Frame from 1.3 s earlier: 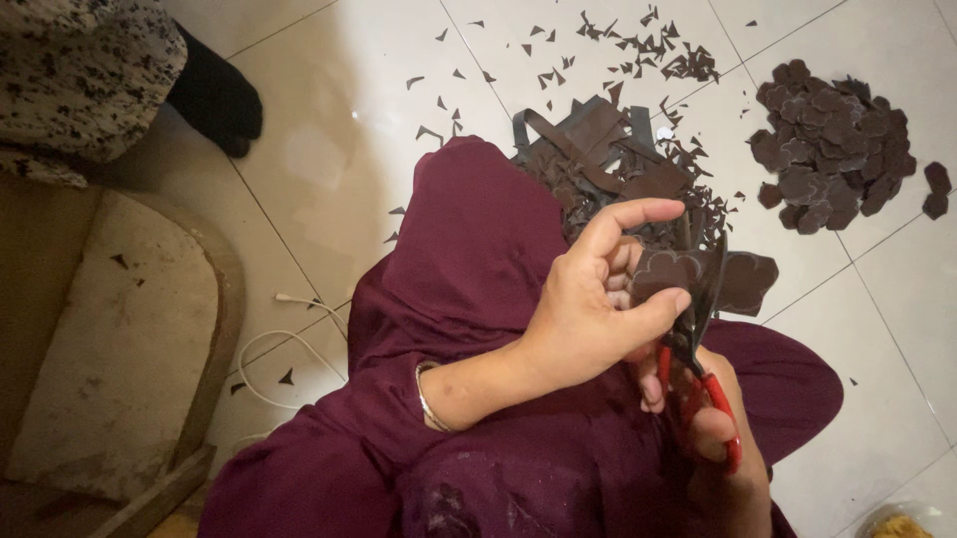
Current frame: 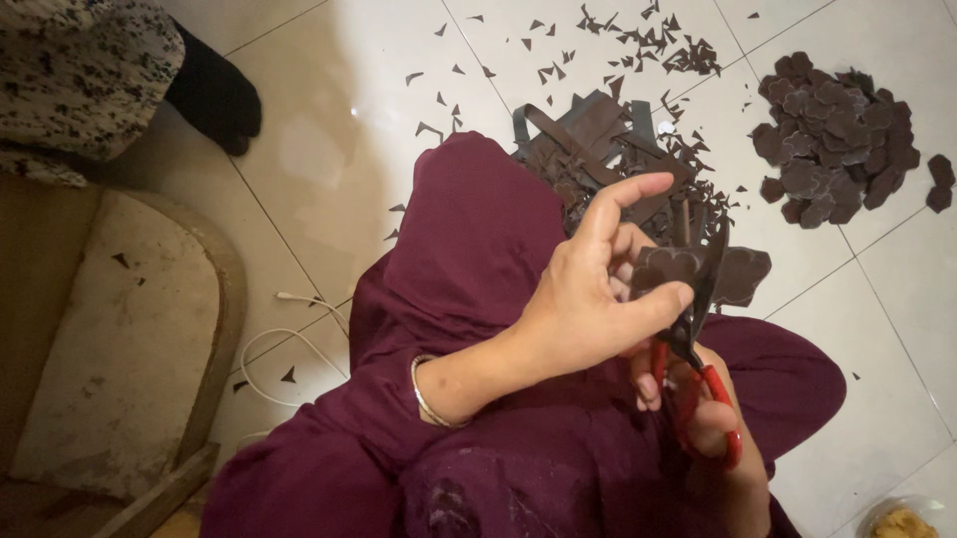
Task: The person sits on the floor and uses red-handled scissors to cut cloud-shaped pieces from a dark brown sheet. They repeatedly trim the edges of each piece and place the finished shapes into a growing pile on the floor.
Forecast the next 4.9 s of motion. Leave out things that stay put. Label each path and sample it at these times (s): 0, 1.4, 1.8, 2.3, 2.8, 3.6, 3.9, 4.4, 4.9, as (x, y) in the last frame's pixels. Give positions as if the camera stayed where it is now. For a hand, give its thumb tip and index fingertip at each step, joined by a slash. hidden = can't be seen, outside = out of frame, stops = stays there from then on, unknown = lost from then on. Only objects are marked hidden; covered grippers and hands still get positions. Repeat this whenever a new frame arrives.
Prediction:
red-handled scissors: (685, 338) (681, 340) (687, 340) (683, 328) (723, 294) (708, 304) (675, 317) stops
brown strip end with traced outline: (740, 275) (740, 271) (741, 274) (718, 267) hidden hidden hidden hidden hidden
left hand: (678, 291)/(662, 175) (676, 294)/(664, 184) (670, 290)/(667, 169) (657, 274)/(657, 168) (659, 263)/(649, 246) (660, 276)/(648, 245) (658, 270)/(643, 233) (668, 275)/(646, 237) (673, 283)/(650, 248)
right hand: (747, 423)/(620, 349) (738, 425)/(627, 361) (751, 417)/(636, 366) (735, 389)/(654, 373) (704, 329)/(668, 305) (710, 354)/(683, 285) (680, 382)/(628, 313) (676, 396)/(616, 319) (687, 396)/(620, 331)

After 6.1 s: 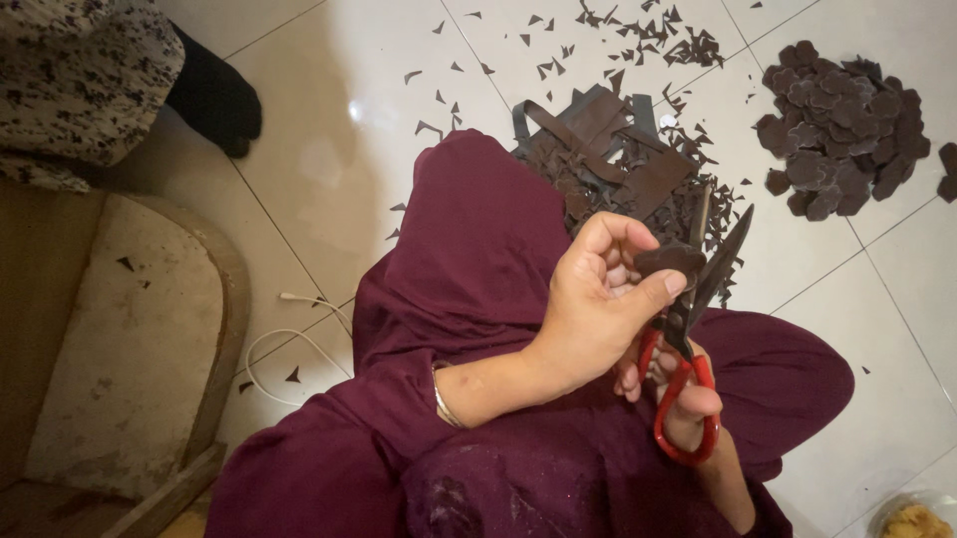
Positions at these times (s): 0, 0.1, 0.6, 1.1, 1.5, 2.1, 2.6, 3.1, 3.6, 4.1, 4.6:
red-handled scissors: (677, 324) (676, 324) (698, 317) (691, 330) (687, 337) (681, 343) (681, 343) (686, 348) (697, 355) (735, 325) (752, 307)
brown cloud-shaped piece: (668, 265) (669, 264) (655, 257) (676, 278) (674, 281) (675, 286) (675, 287) (668, 285) (661, 286) (663, 269) (679, 293)
left hand: (676, 276)/(652, 244) (673, 276)/(650, 246) (660, 270)/(659, 245) (674, 295)/(680, 272) (678, 290)/(666, 298) (680, 291)/(669, 298) (681, 289)/(672, 292) (677, 289)/(668, 289) (668, 293)/(658, 289) (672, 276)/(666, 271) (681, 302)/(674, 299)
right hand: (719, 409)/(626, 356) (720, 404)/(630, 365) (733, 394)/(639, 335) (724, 420)/(637, 333) (726, 430)/(629, 339) (729, 433)/(629, 353) (732, 430)/(628, 355) (747, 433)/(633, 370) (759, 430)/(654, 381) (726, 377)/(667, 325) (691, 315)/(685, 302)

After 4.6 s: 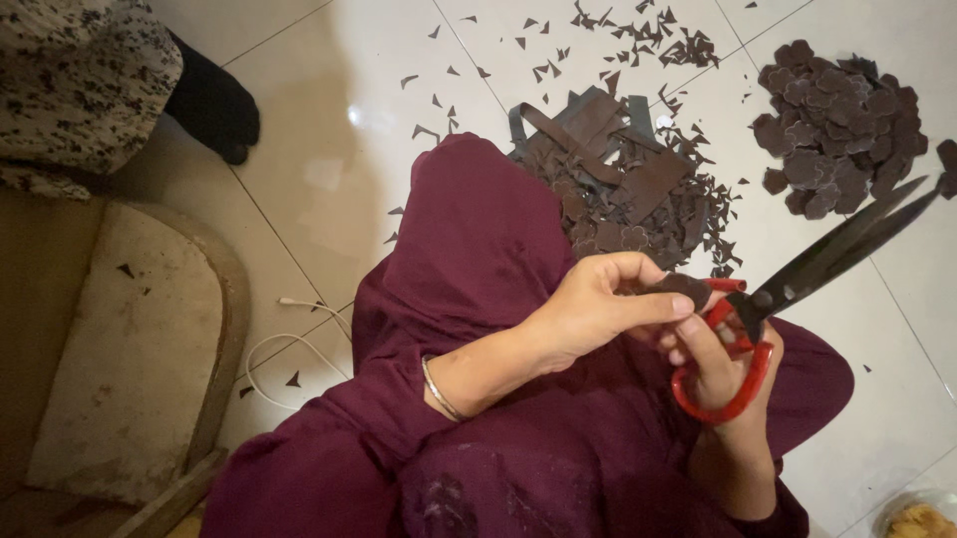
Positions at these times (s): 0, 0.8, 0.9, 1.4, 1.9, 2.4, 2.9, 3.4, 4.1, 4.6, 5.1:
red-handled scissors: (751, 306) (759, 293) (751, 293) (700, 302) (666, 308) (667, 308) (669, 312) (671, 317) (670, 322) stops
brown cloud-shaped piece: (677, 293) (673, 279) (671, 280) (652, 248) (655, 256) (660, 258) stops
left hand: (679, 302)/(672, 299) (650, 275)/(667, 248) (647, 282)/(670, 248) (647, 267)/(643, 240) (656, 272)/(646, 243) (661, 276)/(648, 242) (659, 279)/(649, 241) (657, 276)/(648, 239) (653, 274)/(648, 235) stops
right hand: (690, 315)/(683, 302) (694, 300)/(683, 284) (689, 302)/(680, 289) (697, 355)/(648, 293) (661, 365)/(618, 302) (678, 372)/(620, 319) (699, 380)/(620, 317) (707, 380)/(618, 327) (713, 384)/(624, 347) (714, 383)/(628, 351) (716, 384)/(631, 353)

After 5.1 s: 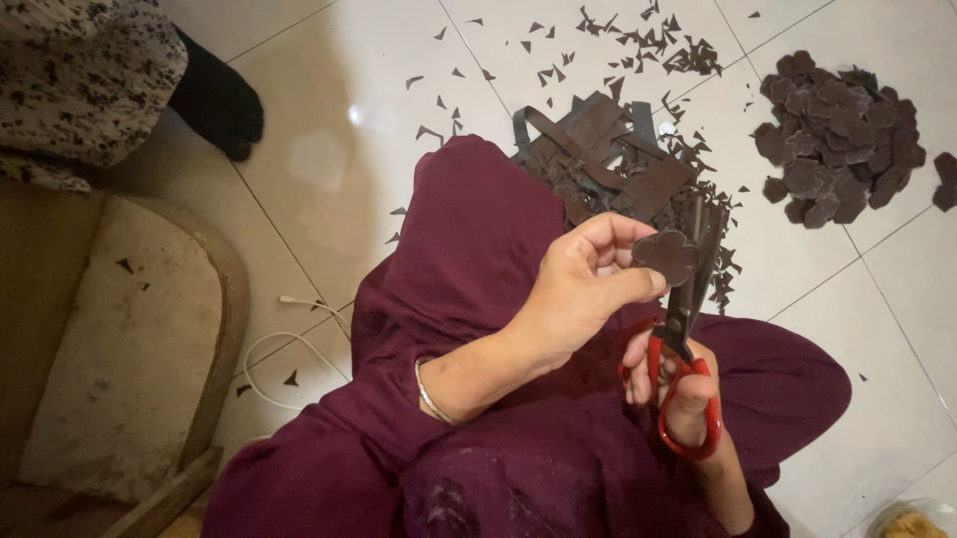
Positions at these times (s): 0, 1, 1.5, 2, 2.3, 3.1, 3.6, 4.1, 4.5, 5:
red-handled scissors: (676, 330) (693, 317) (718, 305) (813, 239) (798, 229) (647, 243) (695, 217) (721, 218) (779, 226) (738, 281)
brown cloud-shaped piece: (665, 257) (662, 268) (662, 307) hidden hidden hidden hidden hidden hidden hidden
brown cloud-shaped piece: hidden hidden hidden hidden hidden (614, 253) (630, 227) (639, 225) (666, 259) (650, 241)
left hand: (655, 277)/(657, 240) (644, 281)/(664, 246) (641, 311)/(656, 280) (497, 310)/(504, 210) (497, 312)/(510, 207) (496, 312)/(507, 206) (500, 308)/(510, 205) (738, 295)/(717, 261) (683, 286)/(675, 198) (660, 253)/(658, 231)
right hand: (716, 391)/(630, 358) (714, 385)/(640, 322) (669, 317)/(661, 324) (801, 207)/(799, 213) (784, 195)/(783, 196) (627, 229)/(642, 234) (643, 216)/(667, 211) (650, 205)/(674, 206) (695, 260)/(721, 241) (725, 325)/(680, 267)

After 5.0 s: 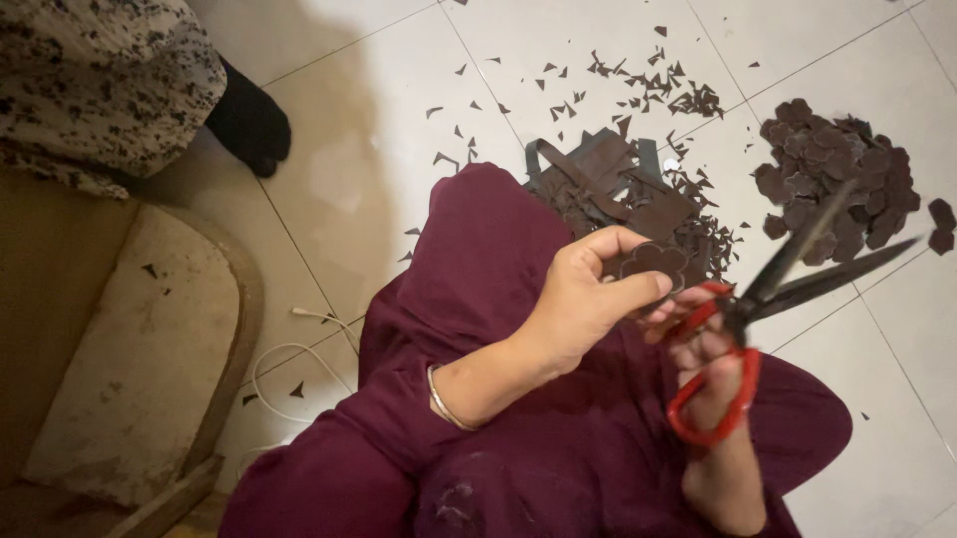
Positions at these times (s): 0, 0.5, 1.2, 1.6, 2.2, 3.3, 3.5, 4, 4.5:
red-handled scissors: (739, 311) (686, 342) (688, 350) (692, 353) (695, 353) (695, 356) (717, 338) (706, 349) (695, 351)
brown cloud-shaped piece: (655, 269) (670, 286) (679, 295) (680, 293) (685, 297) (682, 297) (679, 297) (672, 293) (667, 294)
left hand: (664, 280)/(662, 259) (682, 297)/(681, 260) (686, 310)/(687, 258) (690, 311)/(690, 251) (695, 314)/(693, 253) (693, 314)/(682, 269) (686, 315)/(682, 290) (684, 317)/(695, 265) (675, 311)/(701, 264)
right hand: (727, 353)/(683, 296) (682, 417)/(640, 344) (702, 421)/(626, 336) (725, 438)/(637, 373) (726, 432)/(636, 343) (739, 431)/(651, 399) (740, 424)/(656, 334) (719, 418)/(675, 337) (717, 422)/(665, 347)

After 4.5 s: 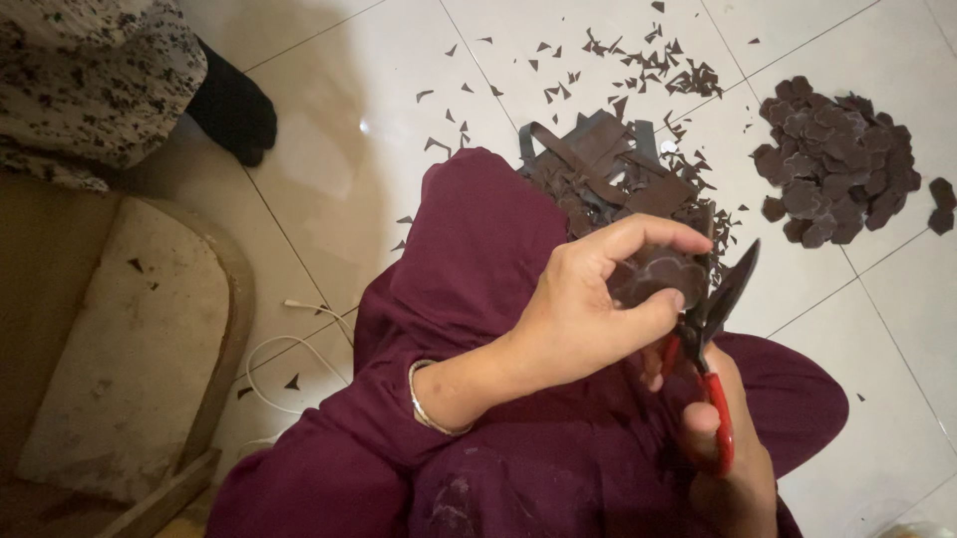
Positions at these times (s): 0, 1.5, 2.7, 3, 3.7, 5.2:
brown cloud-shaped piece: (664, 281) (659, 278) (679, 278) (681, 282) (683, 285) (675, 277)
left hand: (671, 298)/(699, 250) (683, 296)/(677, 239) (685, 301)/(667, 312) (688, 303)/(671, 314) (687, 306)/(667, 319) (692, 299)/(674, 295)
right hand: (714, 410)/(661, 334) (725, 430)/(650, 397) (732, 434)/(645, 382) (731, 434)/(632, 347) (744, 434)/(647, 391) (745, 440)/(661, 391)

